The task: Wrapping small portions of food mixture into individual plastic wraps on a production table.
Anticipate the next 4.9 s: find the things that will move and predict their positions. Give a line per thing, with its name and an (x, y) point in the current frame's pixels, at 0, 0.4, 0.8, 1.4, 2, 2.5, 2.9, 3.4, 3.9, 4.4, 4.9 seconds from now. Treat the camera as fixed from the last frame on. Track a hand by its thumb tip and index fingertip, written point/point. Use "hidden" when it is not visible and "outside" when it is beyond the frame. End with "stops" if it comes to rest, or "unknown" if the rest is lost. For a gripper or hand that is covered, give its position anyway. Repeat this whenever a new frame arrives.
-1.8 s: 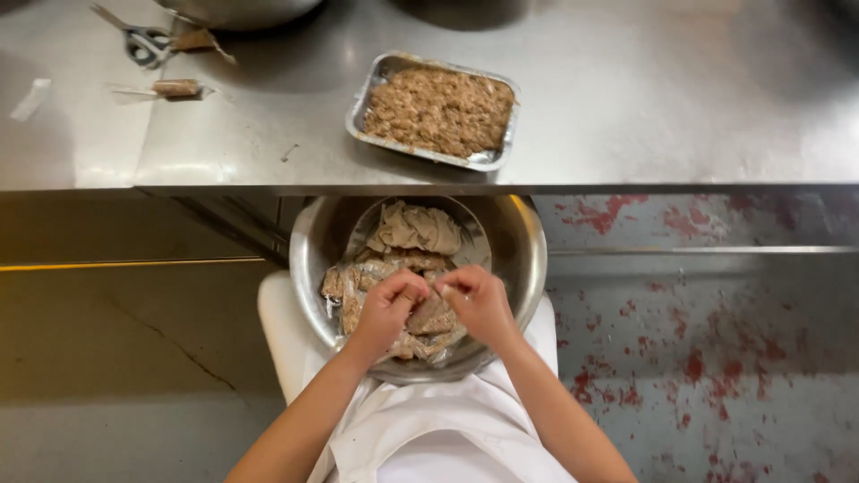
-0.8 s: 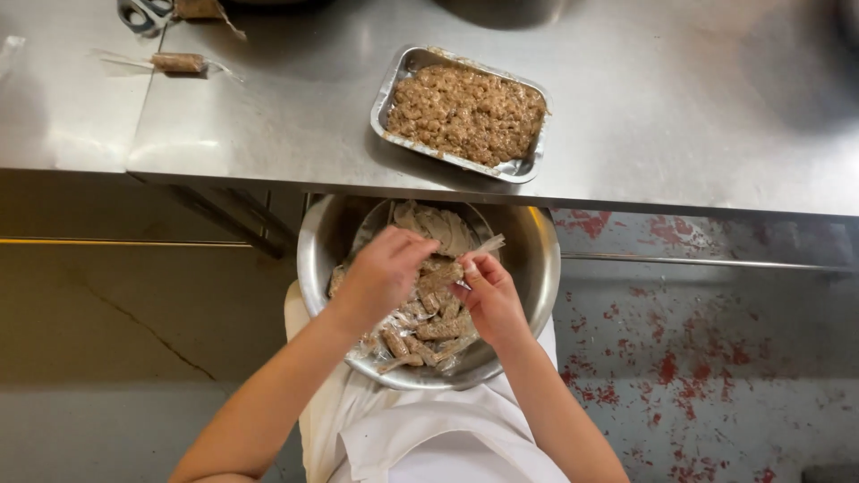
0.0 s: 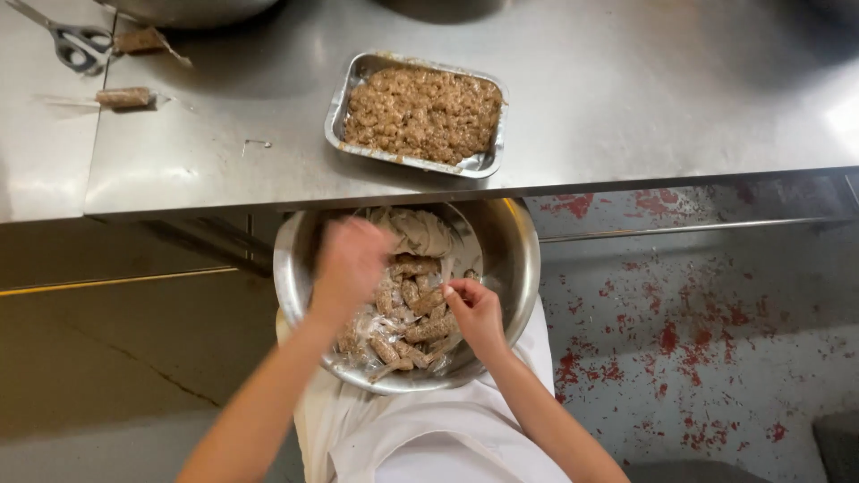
stained white cloth: (416, 232) (416, 232) (416, 232) (419, 238) (400, 275) (399, 262) stops
plastic-wrapped food roll: (429, 301) (430, 318) (431, 322) (465, 306) (435, 265) (460, 332) (468, 311) (444, 298) (447, 316) (455, 308) (548, 299)
left hand: (386, 245)/(396, 243) (431, 314)/(429, 315) (431, 312)/(432, 315) (410, 253)/(413, 250) (380, 222)/(380, 218) (306, 180)/(292, 131) (462, 315)/(464, 316) (451, 292)/(451, 271) (386, 250)/(385, 230) (454, 311)/(445, 305) (364, 187)/(390, 145)
right hand: (445, 292)/(443, 288) (440, 306)/(435, 297) (434, 314)/(431, 312) (466, 289)/(454, 290) (432, 244)/(425, 250) (480, 323)/(477, 330) (484, 276)/(465, 267) (438, 293)/(432, 310) (445, 302)/(442, 317) (458, 307)/(456, 313) (553, 284)/(535, 288)

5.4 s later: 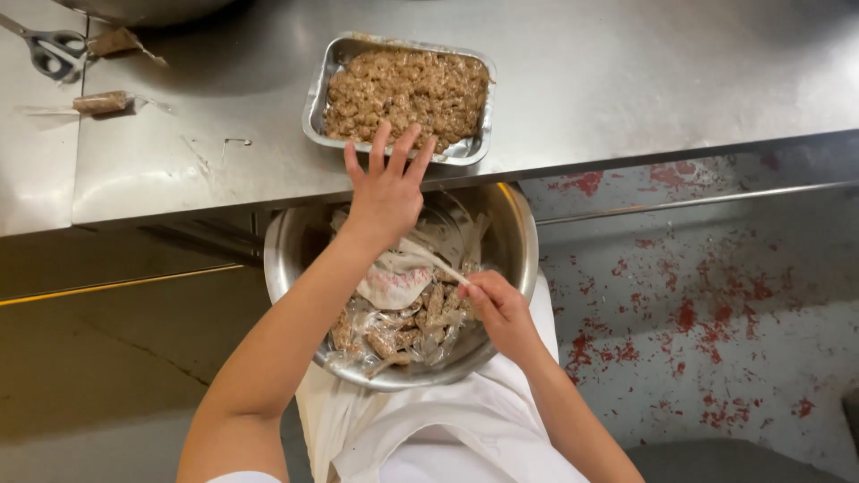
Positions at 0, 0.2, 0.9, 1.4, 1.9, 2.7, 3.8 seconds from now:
stained white cloth: (400, 272) (400, 272) (400, 272) (400, 272) (400, 272) (398, 257) (337, 282)
plastic-wrapped food roll: (476, 298) (492, 295) (413, 301) (421, 312) (428, 306) (404, 296) (412, 260)
left hand: (400, 182)/(433, 140) (301, 166)/(336, 127) (409, 282)/(415, 286) (415, 312)/(413, 310) (423, 305)/(425, 302) (393, 282)/(391, 265) (407, 249)/(414, 257)
right hand: (470, 288)/(459, 299) (481, 285)/(472, 288) (411, 294)/(414, 289) (425, 305)/(422, 298) (435, 302)/(426, 299) (407, 287)/(402, 285) (417, 244)/(408, 249)

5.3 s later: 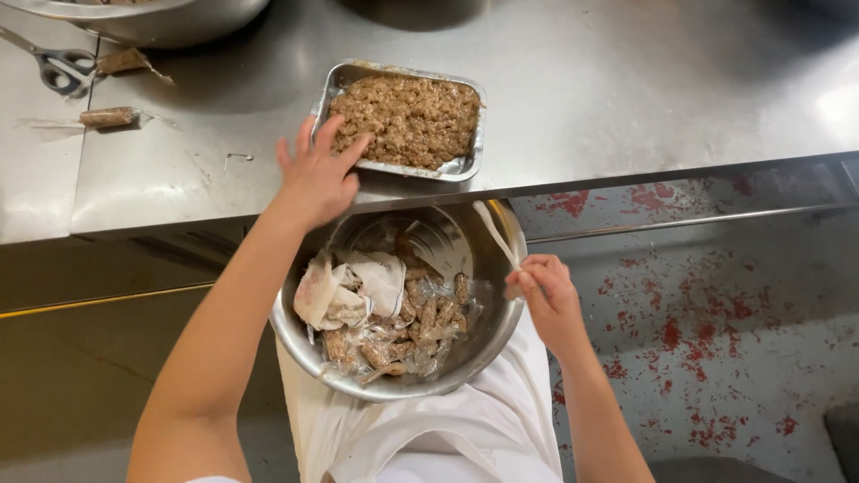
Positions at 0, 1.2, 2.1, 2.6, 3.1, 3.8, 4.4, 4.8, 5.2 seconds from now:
stained white cloth: (349, 287) (349, 287) (349, 287) (349, 287) (349, 287) (349, 287) (349, 287) (349, 287) (330, 283)
small bent metal pin: (239, 157) (239, 157) (261, 184) (379, 230) (325, 195) (256, 150) stops
plastic-wrapped food roll: (517, 283) (400, 310) (396, 296) (402, 284) (412, 290) (409, 315) (413, 313) (407, 317) (415, 323)
left hand: (352, 178)/(367, 141) (253, 221)/(238, 184) (264, 187)/(265, 176) (375, 246)/(376, 241) (353, 230)/(363, 226) (412, 315)/(411, 316) (408, 314)/(408, 311) (404, 315)/(405, 310) (395, 288)/(395, 282)
right hand: (522, 274)/(509, 284) (418, 289)/(415, 295) (417, 277)/(415, 281) (428, 270)/(423, 272) (433, 280)/(429, 280) (418, 308)/(413, 300) (419, 306)/(418, 294) (412, 310)/(403, 306) (411, 299)/(400, 306)

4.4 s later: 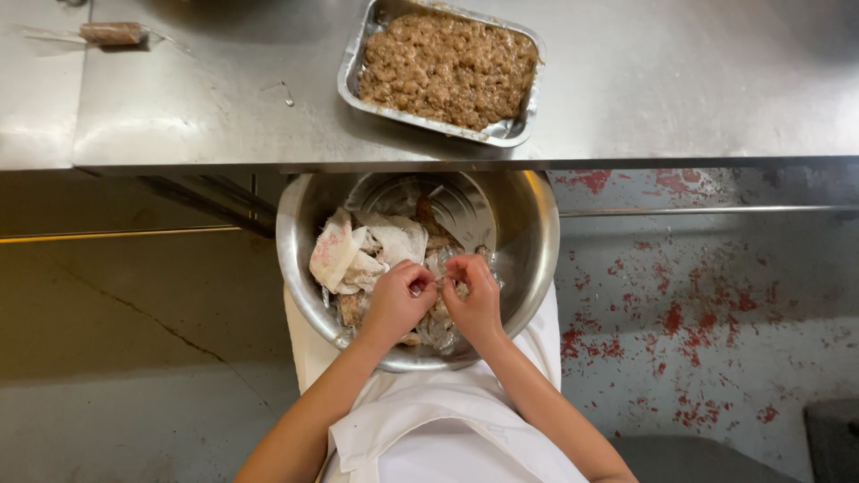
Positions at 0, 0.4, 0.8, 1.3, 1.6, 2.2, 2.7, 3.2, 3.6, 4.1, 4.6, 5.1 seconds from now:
stained white cloth: (362, 251) (362, 251) (359, 251) (375, 245) (359, 222) (371, 231) stops
plastic-wrapped food roll: (440, 288) (433, 292) (444, 300) (427, 280) (440, 252) (464, 288) (455, 298) (461, 291) (488, 280) (507, 273) (478, 259) (464, 277)
left hand: (435, 289)/(435, 286) (430, 289)/(432, 284) (423, 260)/(424, 254) (413, 245)/(414, 240) (422, 244)/(383, 190) (455, 321)/(476, 277) (452, 244)/(457, 258) (445, 287)/(465, 256) (470, 271)/(470, 264) (373, 196)/(387, 164) (406, 255)/(417, 264) (458, 283)/(466, 278)
right hand: (447, 282)/(448, 269) (439, 285)/(431, 280) (441, 274)/(430, 281) (424, 263)/(415, 261) (449, 236)/(436, 227) (468, 293)/(472, 300) (453, 270)/(442, 258) (450, 268)/(438, 278) (498, 277)/(493, 289) (508, 261)/(506, 267) (488, 225)/(485, 236) (466, 248)/(456, 252)

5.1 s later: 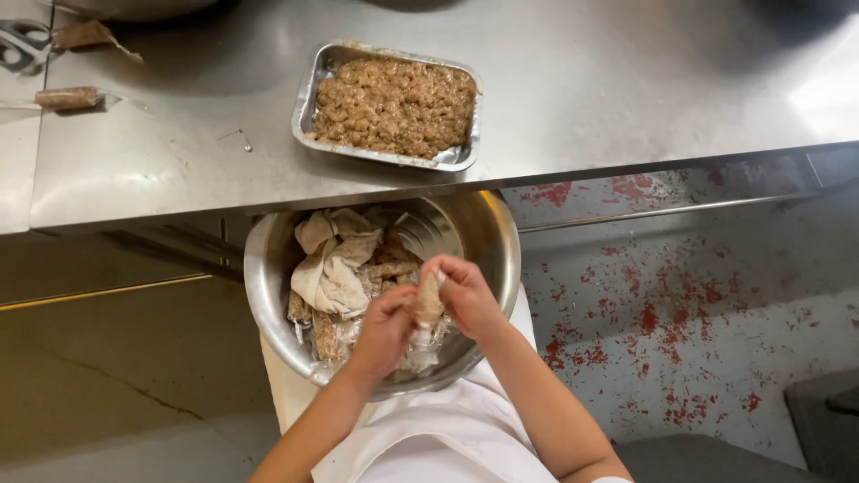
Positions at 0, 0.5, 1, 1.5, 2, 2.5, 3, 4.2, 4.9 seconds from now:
stained white cloth: (333, 262) (333, 262) (333, 262) (333, 262) (376, 273) (305, 269) stops
plastic-wrapped food roll: (428, 295) (411, 310) (411, 330) (410, 322) (392, 316) (385, 284) (451, 289) (414, 297) (403, 294)
left hand: (423, 301)/(430, 296) (406, 303)/(404, 299) (406, 324)/(405, 323) (409, 321)/(410, 317) (385, 299)/(382, 297) (404, 309)/(376, 256) (374, 256)/(376, 240) (410, 286)/(404, 249) (397, 264)/(408, 289)
right hand: (427, 268)/(418, 272) (415, 302)/(410, 304) (408, 323)/(407, 314) (408, 321)/(393, 312) (397, 314)/(391, 313) (398, 274)/(387, 258) (446, 268)/(442, 274) (420, 287)/(412, 293) (406, 289)/(389, 299)

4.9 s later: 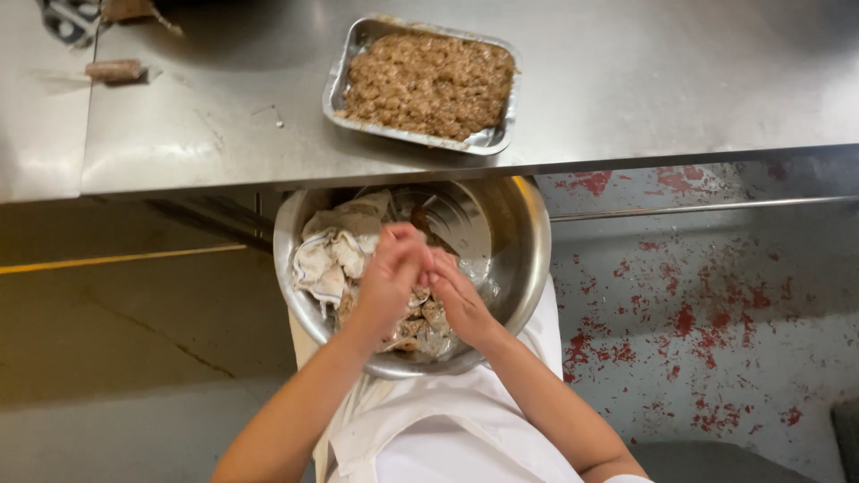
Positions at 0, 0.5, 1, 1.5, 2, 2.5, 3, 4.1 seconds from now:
stained white cloth: (336, 250) (336, 250) (336, 250) (336, 250) (336, 250) (336, 250) (336, 250) (391, 257)
plastic-wrapped food roll: (427, 278) (438, 288) (436, 264) (444, 259) (439, 272) (434, 274) (430, 291) (405, 294)
left hand: (422, 248)/(431, 274) (302, 128)/(291, 126) (381, 211)/(380, 208) (445, 249)/(443, 253) (446, 265)/(435, 252) (434, 252)/(436, 254) (429, 290)/(430, 287) (398, 274)/(397, 275)
right hand: (430, 273)/(413, 282) (437, 278)/(433, 289) (449, 238)/(443, 234) (443, 238)/(437, 239) (442, 265)/(440, 269) (427, 272)/(432, 265) (432, 283)/(437, 271) (411, 286)/(406, 288)

